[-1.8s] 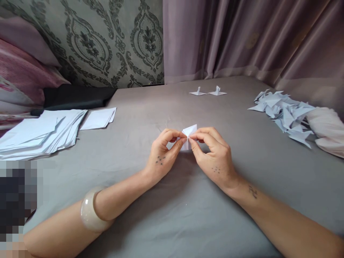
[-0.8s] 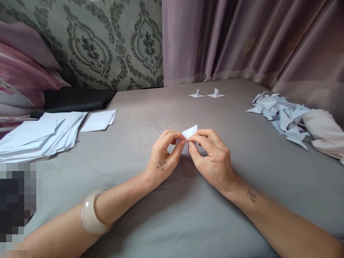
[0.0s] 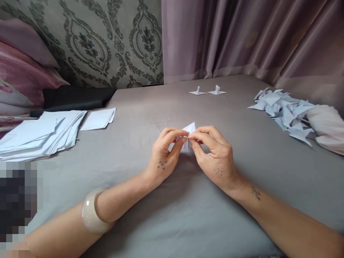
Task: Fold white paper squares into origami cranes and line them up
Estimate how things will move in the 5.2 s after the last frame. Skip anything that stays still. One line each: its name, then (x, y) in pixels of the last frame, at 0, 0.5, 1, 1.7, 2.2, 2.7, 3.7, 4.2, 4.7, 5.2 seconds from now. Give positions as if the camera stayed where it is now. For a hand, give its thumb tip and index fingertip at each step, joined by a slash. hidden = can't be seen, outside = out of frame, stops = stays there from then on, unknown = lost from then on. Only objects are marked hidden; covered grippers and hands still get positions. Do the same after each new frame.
partly folded white paper crane: (186, 135) (186, 138) (186, 140) (186, 139) (187, 140) (186, 145) (185, 144) (188, 146) (188, 143) (189, 137)
left hand: (184, 140)/(191, 136) (185, 140)/(192, 135) (185, 139)/(189, 137) (186, 138)/(190, 136) (185, 138)/(187, 136) (186, 139)/(187, 139) (185, 138)/(179, 142) (188, 145)/(186, 144) (191, 149)/(185, 145) (190, 143)/(185, 140)
right hand: (194, 140)/(188, 140) (194, 140)/(188, 140) (191, 142)/(190, 138) (190, 144)/(188, 143) (191, 141)/(189, 140) (189, 143)/(188, 140) (190, 141)/(189, 141) (190, 139)/(189, 141) (188, 141)/(189, 139) (189, 142)/(195, 137)

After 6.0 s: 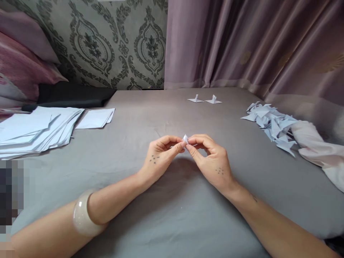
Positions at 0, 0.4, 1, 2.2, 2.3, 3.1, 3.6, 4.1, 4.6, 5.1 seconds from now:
partly folded white paper crane: (185, 141) (185, 142) (184, 143) (184, 155) (185, 157) (180, 145) (184, 144) (180, 141) (175, 138) (172, 136)
left hand: (187, 144)/(186, 144) (187, 144)/(186, 145) (186, 144)/(185, 145) (188, 149)/(181, 139) (189, 150)/(183, 140) (185, 145)/(181, 151) (186, 147)/(183, 150) (185, 149)/(181, 152) (175, 135)/(177, 145) (169, 129)/(170, 143)
right hand: (189, 145)/(188, 145) (188, 146)/(188, 144) (187, 147)/(186, 146) (185, 148)/(186, 150) (186, 148)/(187, 152) (185, 146)/(182, 149) (187, 144)/(188, 148) (178, 136)/(180, 141) (173, 125)/(178, 136) (172, 136)/(174, 140)

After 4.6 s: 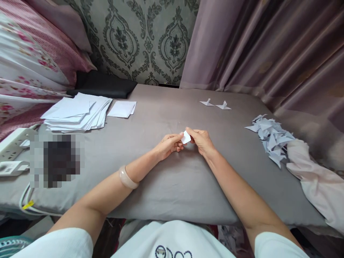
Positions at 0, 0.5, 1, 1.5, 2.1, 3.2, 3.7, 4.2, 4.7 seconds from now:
left hand: (187, 136)/(186, 143) (182, 130)/(181, 140) (183, 134)/(184, 136) (177, 139)/(183, 138) (182, 138)/(183, 138) (182, 136)/(182, 138) (181, 136)/(181, 138) (182, 136)/(180, 138) (182, 136)/(185, 137)
right hand: (186, 127)/(188, 136) (184, 136)/(184, 138) (188, 135)/(185, 135) (193, 142)/(184, 138) (191, 141)/(187, 138) (190, 138)/(187, 139) (190, 136)/(189, 139) stops

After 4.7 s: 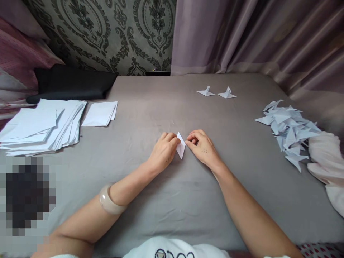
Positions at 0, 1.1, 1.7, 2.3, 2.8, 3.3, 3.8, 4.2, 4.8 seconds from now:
left hand: (176, 144)/(180, 144) (169, 145)/(174, 146) (181, 146)/(181, 147) (183, 144)/(180, 142) (173, 147)/(181, 145) (171, 154)/(178, 149) (174, 146)/(176, 148) stops
right hand: (187, 141)/(188, 141) (187, 148)/(177, 147) (185, 148)/(186, 132) (184, 143)/(187, 142) (188, 145)/(180, 144) (187, 154)/(183, 149) (185, 150)/(183, 150) (184, 146)/(184, 149) (184, 146)/(185, 150)

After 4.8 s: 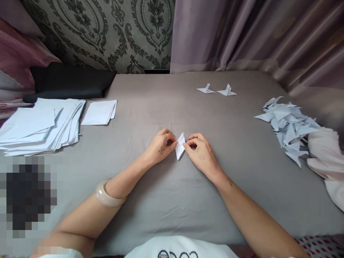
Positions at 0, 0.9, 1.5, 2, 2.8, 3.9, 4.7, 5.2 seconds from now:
partly folded white paper crane: (181, 145) (181, 146) (180, 147) (179, 147) (180, 147) (180, 139) (181, 134) (182, 146)
left hand: (176, 143)/(175, 145) (176, 151)/(183, 147) (176, 141)/(184, 141) (176, 144)/(185, 143) (176, 151)/(184, 145) (179, 141)/(176, 139) (180, 145)/(177, 139) (179, 149)/(180, 141)
right hand: (185, 144)/(186, 148) (189, 151)/(182, 144) (194, 158)/(182, 150) (190, 162)/(180, 154) (176, 172)/(176, 159) (191, 146)/(194, 135) (185, 141)/(184, 141) (186, 146)/(181, 146)

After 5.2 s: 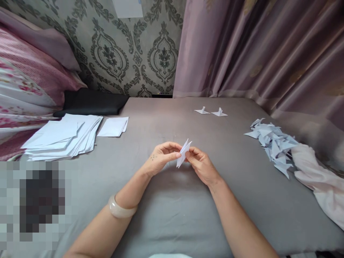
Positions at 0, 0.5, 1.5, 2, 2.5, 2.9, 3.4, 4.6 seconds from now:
partly folded white paper crane: (183, 153) (182, 153) (183, 154) (182, 154) (185, 157) (184, 160) (183, 161) (183, 163)
left hand: (180, 155)/(182, 150) (181, 153)/(181, 149) (185, 154)/(182, 152) (184, 152)/(181, 151) (187, 155)/(187, 153) (188, 157)/(187, 156) (189, 157)/(189, 157) (189, 157)/(187, 160)
right hand: (187, 153)/(182, 154) (186, 154)/(182, 155) (183, 156)/(181, 153) (183, 155)/(184, 152) (190, 150)/(188, 148) (190, 152)/(188, 153) (188, 154)/(187, 153) (185, 153)/(185, 155)

